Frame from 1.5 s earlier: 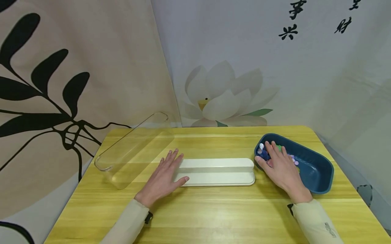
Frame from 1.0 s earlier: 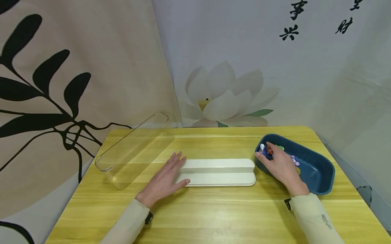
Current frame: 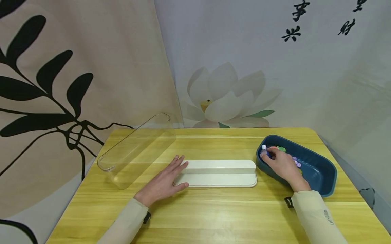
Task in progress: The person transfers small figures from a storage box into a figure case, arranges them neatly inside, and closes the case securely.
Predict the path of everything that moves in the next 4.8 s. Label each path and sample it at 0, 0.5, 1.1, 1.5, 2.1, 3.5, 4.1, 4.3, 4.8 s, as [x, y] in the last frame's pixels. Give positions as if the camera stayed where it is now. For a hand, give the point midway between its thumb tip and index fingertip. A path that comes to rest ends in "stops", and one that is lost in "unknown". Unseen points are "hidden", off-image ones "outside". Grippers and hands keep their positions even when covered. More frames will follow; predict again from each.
blue Stitch figure: [266, 155] [268, 153] [271, 150] [260, 151] [234, 157] [200, 176] stops
right hand: [259, 152] [267, 148] [272, 145] [261, 145] [232, 152] [192, 176] [195, 170] [197, 173] [196, 176]

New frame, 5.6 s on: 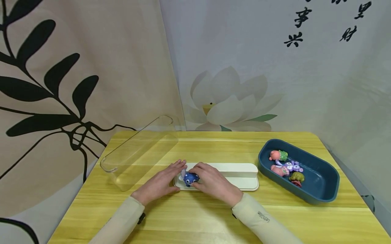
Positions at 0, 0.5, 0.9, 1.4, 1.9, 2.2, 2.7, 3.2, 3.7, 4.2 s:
right hand: [187, 179] [186, 178] [191, 174] [214, 167] [245, 163] [262, 161] [276, 162] [280, 164] [275, 168] [274, 169]

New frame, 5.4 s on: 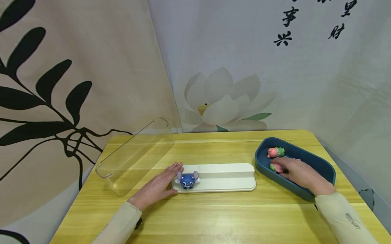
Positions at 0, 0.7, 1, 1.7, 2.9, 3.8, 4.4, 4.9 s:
pink figure with green and white hat: [277, 168] [276, 166] [278, 163] [273, 160] [245, 159] [218, 172] [210, 178] [208, 179]
right hand: [271, 169] [269, 165] [272, 164] [268, 160] [241, 158] [213, 172] [207, 178] [205, 178]

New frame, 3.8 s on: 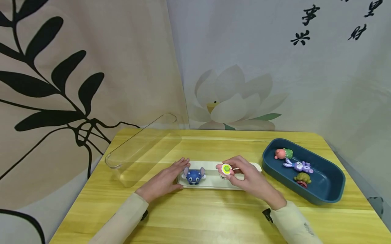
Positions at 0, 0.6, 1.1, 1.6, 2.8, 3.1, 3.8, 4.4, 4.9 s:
pink figure with green and white hat: [225, 171] [216, 176] [214, 177] stops
right hand: [221, 171] [213, 176] [211, 176] [210, 177] [221, 173] [238, 169] [279, 164] [297, 162] [296, 162]

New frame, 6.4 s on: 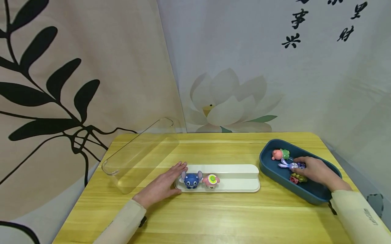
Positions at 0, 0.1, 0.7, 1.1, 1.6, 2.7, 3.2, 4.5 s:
purple rabbit figure: [294, 166] [294, 166] [297, 161] [298, 159] [295, 158] [275, 162] [261, 165] [238, 175]
right hand: [289, 166] [289, 167] [291, 164] [291, 160] [289, 159] [269, 162] [255, 166] [234, 175]

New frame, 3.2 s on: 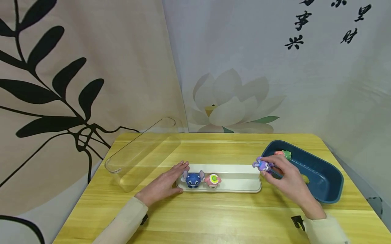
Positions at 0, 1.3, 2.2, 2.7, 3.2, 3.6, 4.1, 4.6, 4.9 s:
purple rabbit figure: [263, 165] [240, 175] [232, 177] [230, 178] stops
right hand: [256, 166] [236, 175] [226, 178] [224, 178] [223, 179] [223, 179] [223, 178] [235, 175] [247, 173]

